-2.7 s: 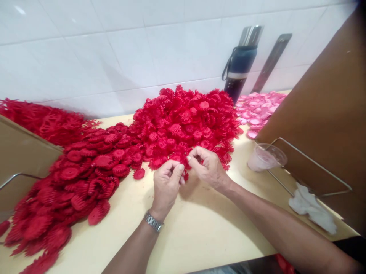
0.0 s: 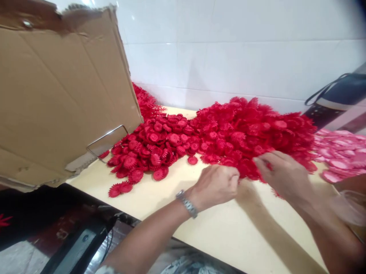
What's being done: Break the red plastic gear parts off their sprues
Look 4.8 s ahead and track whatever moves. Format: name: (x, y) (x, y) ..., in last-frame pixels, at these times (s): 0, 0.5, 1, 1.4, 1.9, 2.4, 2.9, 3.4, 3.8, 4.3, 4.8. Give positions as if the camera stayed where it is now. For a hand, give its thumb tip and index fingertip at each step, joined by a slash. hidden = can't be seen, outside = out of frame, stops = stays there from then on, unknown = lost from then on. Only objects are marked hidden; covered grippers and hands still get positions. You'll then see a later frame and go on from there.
stack of red gear-shaped pieces: (193, 160) (193, 160) (225, 182) (288, 192) (346, 195) (358, 193) outside outside (241, 181) hidden hidden
left hand: (234, 179)/(236, 191) (183, 175)/(185, 169) (227, 176)/(232, 170) (264, 187)/(255, 170) (257, 184)/(253, 184) (256, 186)/(253, 189) (255, 186)/(253, 189) (253, 178)/(252, 179) (245, 168)/(257, 168) (226, 151)/(222, 175) (233, 147)/(239, 142)
right hand: (257, 159)/(259, 164) (195, 164)/(194, 166) (245, 177)/(234, 178) (304, 198)/(296, 197) outside/(356, 209) outside/(365, 203) outside outside (250, 177)/(244, 181) (255, 176)/(250, 184) (241, 138)/(221, 131)

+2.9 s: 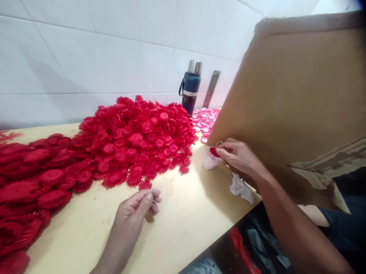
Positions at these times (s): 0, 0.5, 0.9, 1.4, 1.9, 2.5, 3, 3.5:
stack of red gear-shaped pieces: (215, 151) (214, 150) (140, 198) hidden hidden hidden hidden hidden
left hand: (154, 194)/(158, 195) (148, 189)/(154, 185) (136, 185)/(145, 178) (102, 181)/(111, 212) (106, 173)/(122, 157) (96, 166)/(109, 145) unknown
right hand: (218, 148)/(215, 152) (214, 150)/(212, 153) (145, 189)/(144, 195) (148, 187)/(150, 195) (99, 163)/(90, 157) (116, 158)/(118, 146) unknown

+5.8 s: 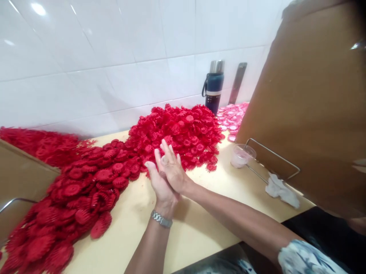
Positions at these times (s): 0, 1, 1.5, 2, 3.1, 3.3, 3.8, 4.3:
stack of red gear-shaped pieces: hidden hidden hidden hidden (171, 169) (172, 169) (167, 182) (166, 182)
left hand: (146, 162)/(161, 147) (147, 162)/(160, 148) (139, 162)/(157, 147) (142, 161)/(159, 146) (170, 160)/(172, 153) (177, 166)/(176, 160) (173, 178)/(171, 174) (170, 175)/(171, 176)
right hand: (160, 158)/(161, 141) (146, 158)/(144, 147) (146, 165)/(147, 145) (143, 167)/(145, 142) (174, 168)/(176, 170) (177, 166)/(176, 169) (179, 162)/(178, 166) (173, 171)/(174, 178)

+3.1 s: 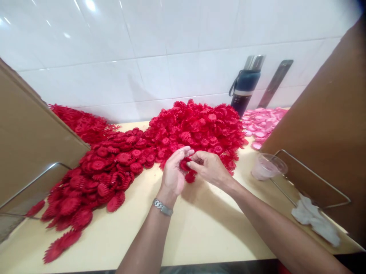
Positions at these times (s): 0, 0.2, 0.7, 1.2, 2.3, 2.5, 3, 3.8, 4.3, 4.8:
stack of red gear-shaped pieces: (185, 164) (186, 164) (180, 175) (179, 175) (185, 180) stops
left hand: (186, 154)/(189, 148) (193, 163)/(193, 156) (187, 173)/(185, 169) (184, 170)/(185, 171) (193, 177)/(193, 177) (190, 174)/(189, 178) (184, 167)/(189, 181) (184, 168)/(182, 181) (185, 168)/(189, 173) (190, 173)/(187, 178)
right hand: (189, 163)/(191, 166) (193, 162)/(191, 165) (195, 159)/(193, 163) (188, 166)/(187, 174) (201, 157)/(198, 159) (205, 157)/(200, 152) (185, 178)/(186, 180) (186, 172)/(186, 169) (205, 154)/(204, 149) (191, 164)/(191, 163)

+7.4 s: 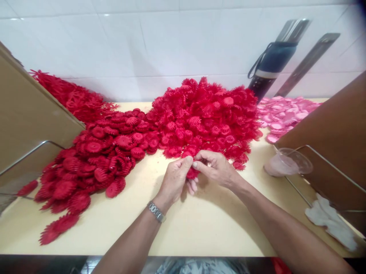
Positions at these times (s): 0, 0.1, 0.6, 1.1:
left hand: (195, 158)/(195, 170) (199, 162)/(197, 169) (194, 162)/(197, 161) (194, 159)/(195, 166)
right hand: (192, 164)/(194, 170) (199, 156)/(199, 162) (205, 151)/(202, 149) (204, 153)/(200, 156)

